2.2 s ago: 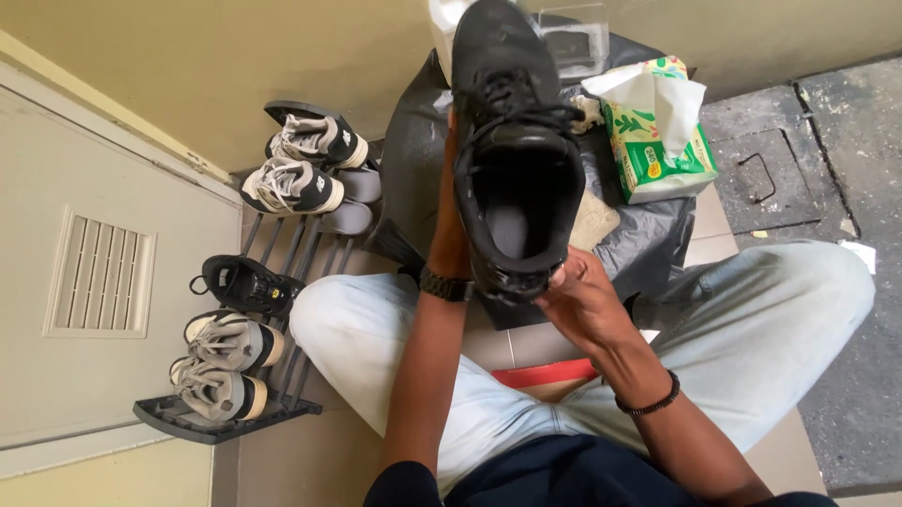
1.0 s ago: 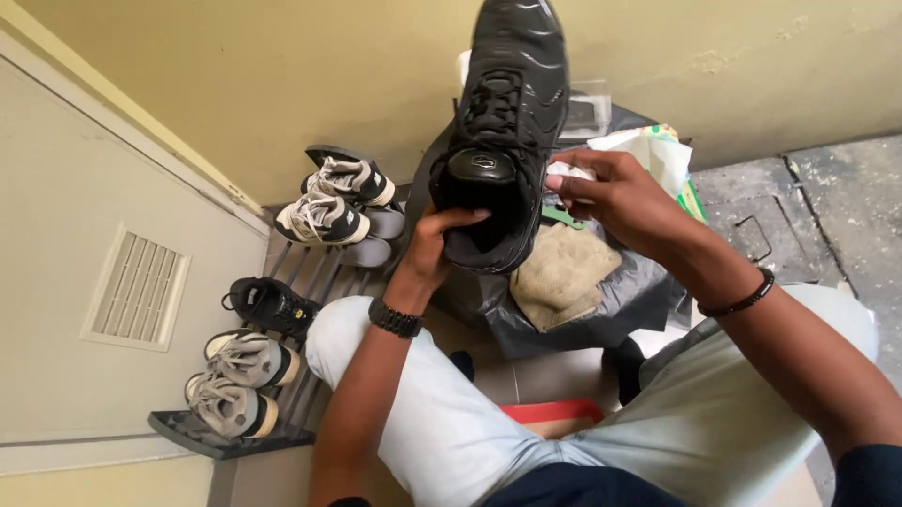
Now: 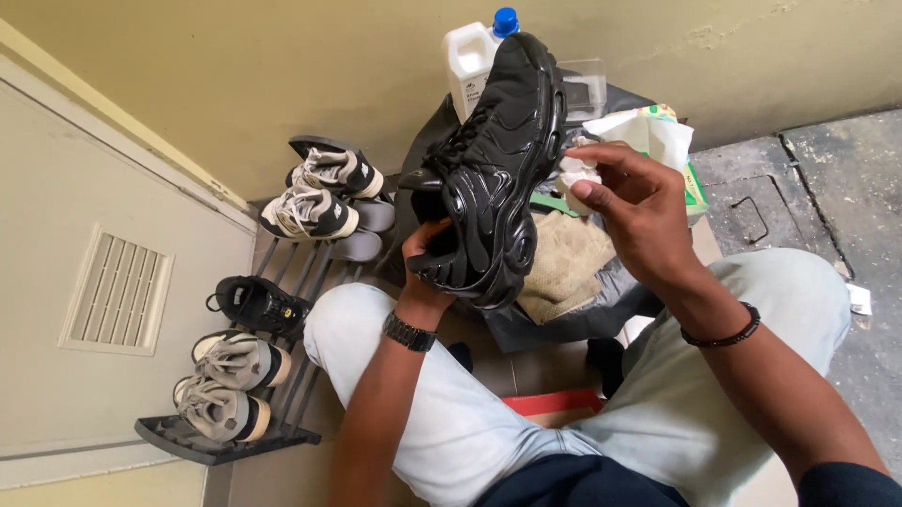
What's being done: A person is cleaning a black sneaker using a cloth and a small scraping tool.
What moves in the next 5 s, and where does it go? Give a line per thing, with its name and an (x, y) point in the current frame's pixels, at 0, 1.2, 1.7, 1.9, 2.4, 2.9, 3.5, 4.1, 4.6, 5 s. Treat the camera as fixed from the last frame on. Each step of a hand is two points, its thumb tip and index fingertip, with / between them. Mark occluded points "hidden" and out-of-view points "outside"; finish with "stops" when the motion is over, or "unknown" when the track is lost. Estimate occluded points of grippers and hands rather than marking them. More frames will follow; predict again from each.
black sneaker: (490, 169) (472, 167) (469, 169) (471, 166) (470, 168) (462, 166) (435, 165) (421, 173) (402, 154) (394, 144)
crumpled white tissue wad: (578, 180) (513, 241) (538, 196) (527, 215) (519, 225) (520, 222) (580, 206) (589, 202) (596, 199) (596, 199)
green plastic brush: (552, 203) (552, 203) (552, 203) (552, 203) (552, 203) (552, 203) (552, 203) (520, 189) (475, 150) (471, 148)
left hand: (450, 227)/(457, 220) (436, 206)/(439, 217) (436, 205)/(445, 213) (435, 207)/(445, 213) (438, 201)/(450, 203) (434, 205)/(447, 201) (421, 211)/(434, 200) (409, 213)/(421, 204) (422, 202)/(415, 186) (427, 202)/(423, 190)
right hand: (568, 189)/(574, 157) (515, 244)/(510, 224) (536, 208)/(528, 196) (518, 219)/(521, 202) (507, 233)/(506, 214) (515, 231)/(504, 216) (569, 217)/(567, 204) (548, 203)/(548, 187) (526, 201)/(522, 173) (511, 220)/(503, 193)

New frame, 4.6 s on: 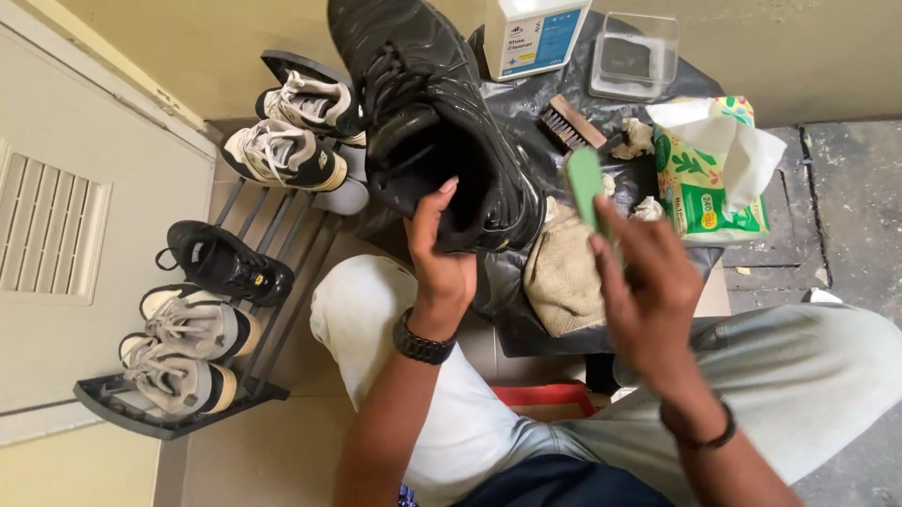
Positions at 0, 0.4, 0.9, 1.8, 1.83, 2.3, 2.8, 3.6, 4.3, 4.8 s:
black sneaker: (430, 127) (418, 109) (413, 113) (413, 104) (412, 103) (410, 111) (405, 104) (423, 113) (434, 113) (449, 110)
green plastic brush: (589, 194) (576, 178) (582, 160) (582, 148) (581, 161) (574, 157) (574, 156) (583, 119) (594, 167) (609, 170)
left hand: (449, 196)/(440, 171) (452, 193)/(448, 175) (450, 190)/(439, 171) (451, 187)/(441, 166) (451, 188)/(441, 168) (447, 187)/(431, 168) (441, 188)/(427, 170) (449, 197)/(438, 173) (446, 194)/(438, 177) (462, 187)/(472, 171)
right hand: (599, 232)/(603, 196) (571, 250)/(573, 219) (571, 237)/(567, 205) (568, 225)/(564, 194) (567, 235)/(562, 205) (563, 232)/(558, 199) (558, 231)/(553, 197) (562, 199)/(558, 162) (568, 244)/(563, 205) (574, 252)/(587, 208)

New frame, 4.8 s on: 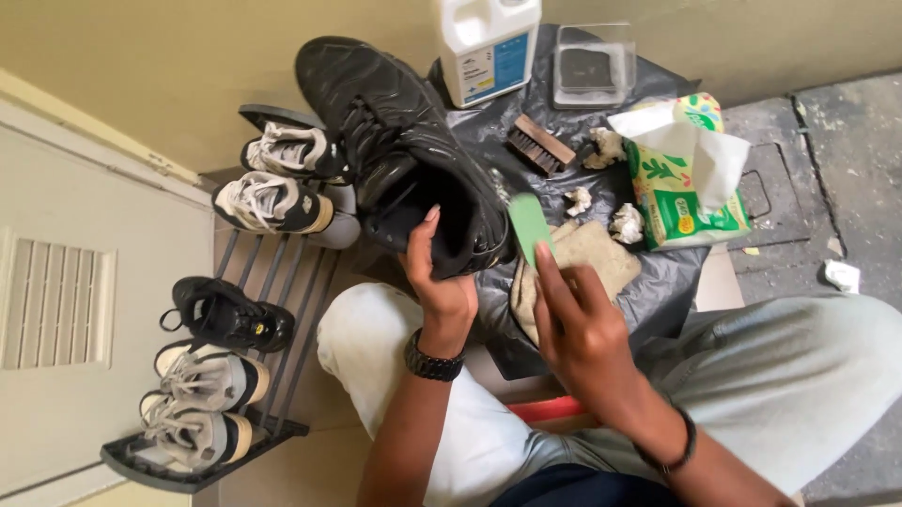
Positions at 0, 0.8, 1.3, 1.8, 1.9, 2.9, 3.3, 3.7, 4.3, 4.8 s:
black sneaker: (404, 158) (427, 163) (420, 158) (460, 182) (473, 188) (511, 194) (507, 174) (500, 162) (505, 154) (495, 156)
green plastic brush: (531, 232) (544, 206) (528, 285) (590, 194) (591, 199) (619, 197) (619, 210) (612, 186) (606, 148) (581, 148)
left hand: (428, 229)/(437, 211) (443, 217)/(434, 200) (429, 198)/(426, 181) (463, 198)/(469, 173) (470, 205)/(477, 180) (563, 228)/(511, 194) (563, 187)/(524, 170) (538, 167)/(505, 171) (516, 158)/(462, 170) (532, 178)/(510, 126)
right hand: (539, 286)/(541, 247) (556, 261)/(550, 227) (543, 322)/(540, 292) (560, 244)/(577, 212) (561, 249)/(579, 218) (582, 238)/(597, 215) (606, 242)/(626, 231) (608, 222)/(632, 207) (602, 192)/(637, 191) (577, 197)/(586, 186)

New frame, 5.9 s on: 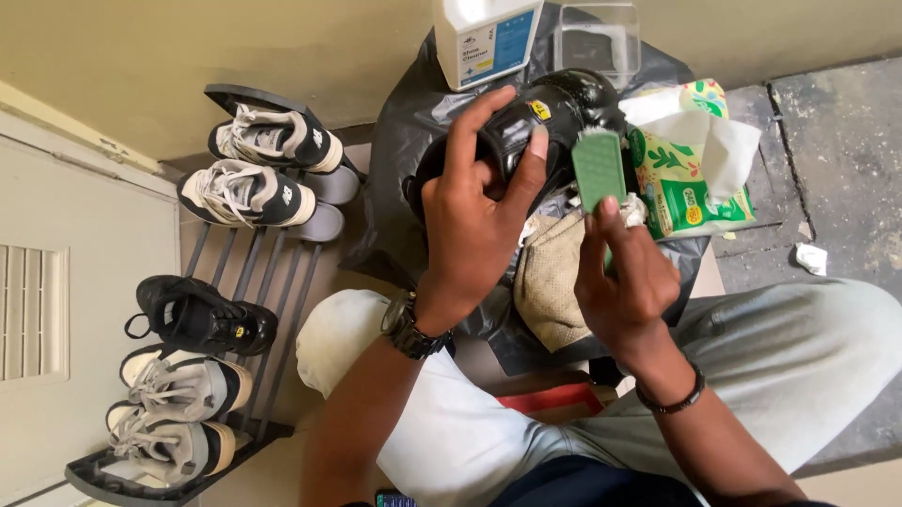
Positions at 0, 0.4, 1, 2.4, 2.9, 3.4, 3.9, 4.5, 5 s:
black sneaker: (521, 141) (513, 128) (506, 120) (464, 114) (470, 116) (475, 126) (473, 139) (480, 159) (464, 170)
green plastic brush: (599, 176) (606, 163) (575, 162) (526, 159) (524, 177) (534, 176) (534, 196) (567, 208) (584, 213)
left hand: (539, 147)/(511, 98) (518, 132)/(489, 89) (504, 123)/(477, 85) (449, 104)/(419, 70) (456, 109)/(423, 73) (463, 123)/(431, 83) (463, 145)/(434, 100) (463, 182)/(433, 153) (444, 177)/(403, 172)
right hand: (592, 215)/(606, 198) (593, 199)/(605, 184) (567, 202)/(582, 186) (518, 190)/(524, 179) (518, 207)/(525, 196) (526, 204)/(537, 191) (537, 221)/(541, 211) (572, 242)/(585, 238) (584, 253)/(593, 235)

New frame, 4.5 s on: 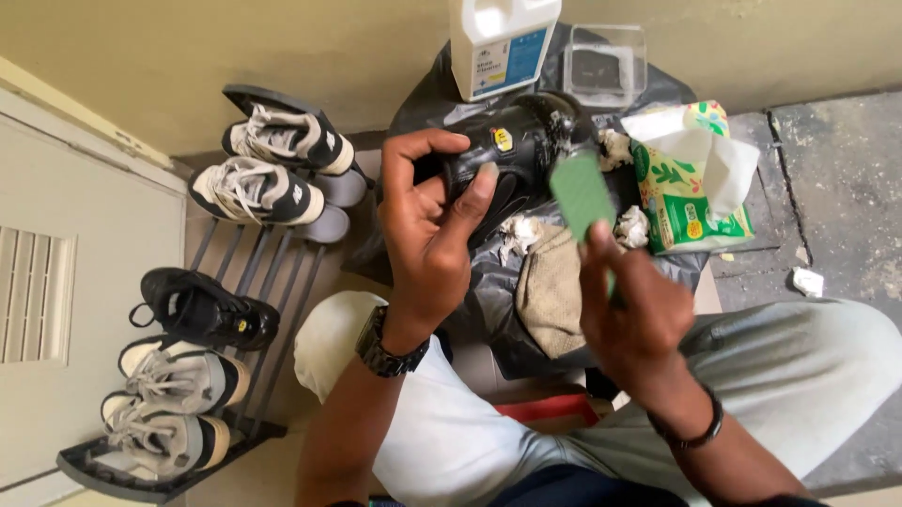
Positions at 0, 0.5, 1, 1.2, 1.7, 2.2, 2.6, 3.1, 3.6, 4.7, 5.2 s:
black sneaker: (500, 158) (485, 166) (491, 168) (484, 171) (487, 190) (504, 254) (486, 272) (500, 267) (500, 266) (504, 258) (509, 255)
crumpled white tissue wad: (631, 225) (631, 225) (634, 221) (635, 220) (636, 218) (638, 207) (547, 253) (552, 281) (568, 293) (565, 329) (560, 338)
green plastic brush: (584, 201) (597, 205) (640, 189) (582, 198) (550, 197) stops
left hand: (484, 178)/(457, 150) (466, 173)/(428, 166) (459, 175)/(417, 178) (449, 177)/(407, 178) (460, 201)/(421, 193) (481, 267)/(454, 254) (462, 283)/(435, 278) (481, 289)/(462, 279) (483, 286)/(466, 274) (503, 278)/(484, 269) (510, 276)/(490, 269)
right hand: (581, 245)/(594, 241) (593, 254)/(602, 238) (633, 239)/(649, 235) (583, 219)/(606, 206) (625, 246)/(624, 230) (627, 217)/(642, 201) (544, 262)/(534, 237) (564, 291)/(545, 269) (578, 298)/(557, 284) (585, 373)/(558, 334) (593, 395)/(559, 355)

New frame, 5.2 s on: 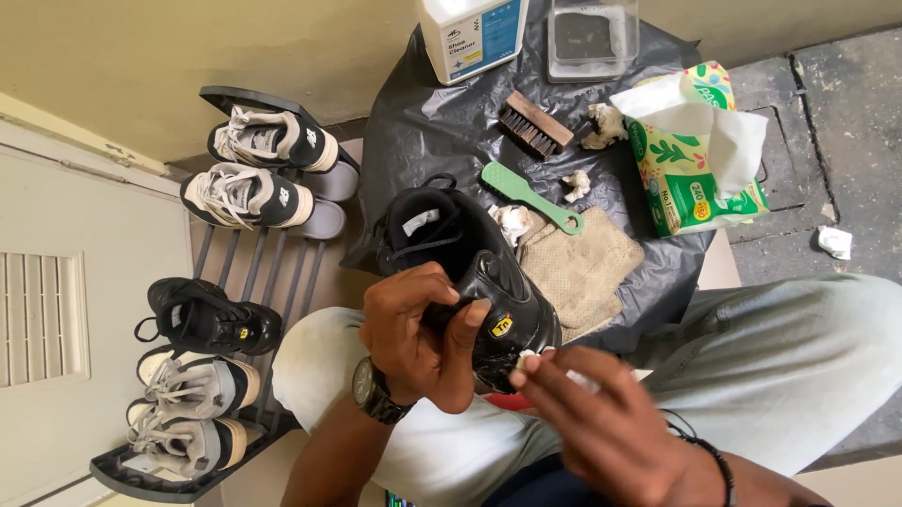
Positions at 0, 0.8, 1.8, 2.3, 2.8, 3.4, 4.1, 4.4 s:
black sneaker: (469, 282) (475, 283) (475, 269) (466, 258) (472, 261) (449, 238) stops
crumpled white tissue wad: (533, 362) (588, 275) (561, 284) (551, 264) (559, 292) (546, 292) (545, 260) (538, 265)
left hand: (471, 304)/(449, 298) (474, 305)/(451, 293) (493, 292)/(478, 286) (492, 281)/(477, 280) (496, 280)/(480, 275) (491, 255)/(481, 252) (487, 222)/(485, 227) (493, 223)/(484, 224)
right hand: (564, 428)/(531, 381) (596, 300)/(595, 260) (568, 284)/(558, 280) (564, 262)/(550, 259) (574, 290)/(559, 285) (546, 302)/(543, 283) (549, 262)/(542, 249) (537, 266)/(532, 252)

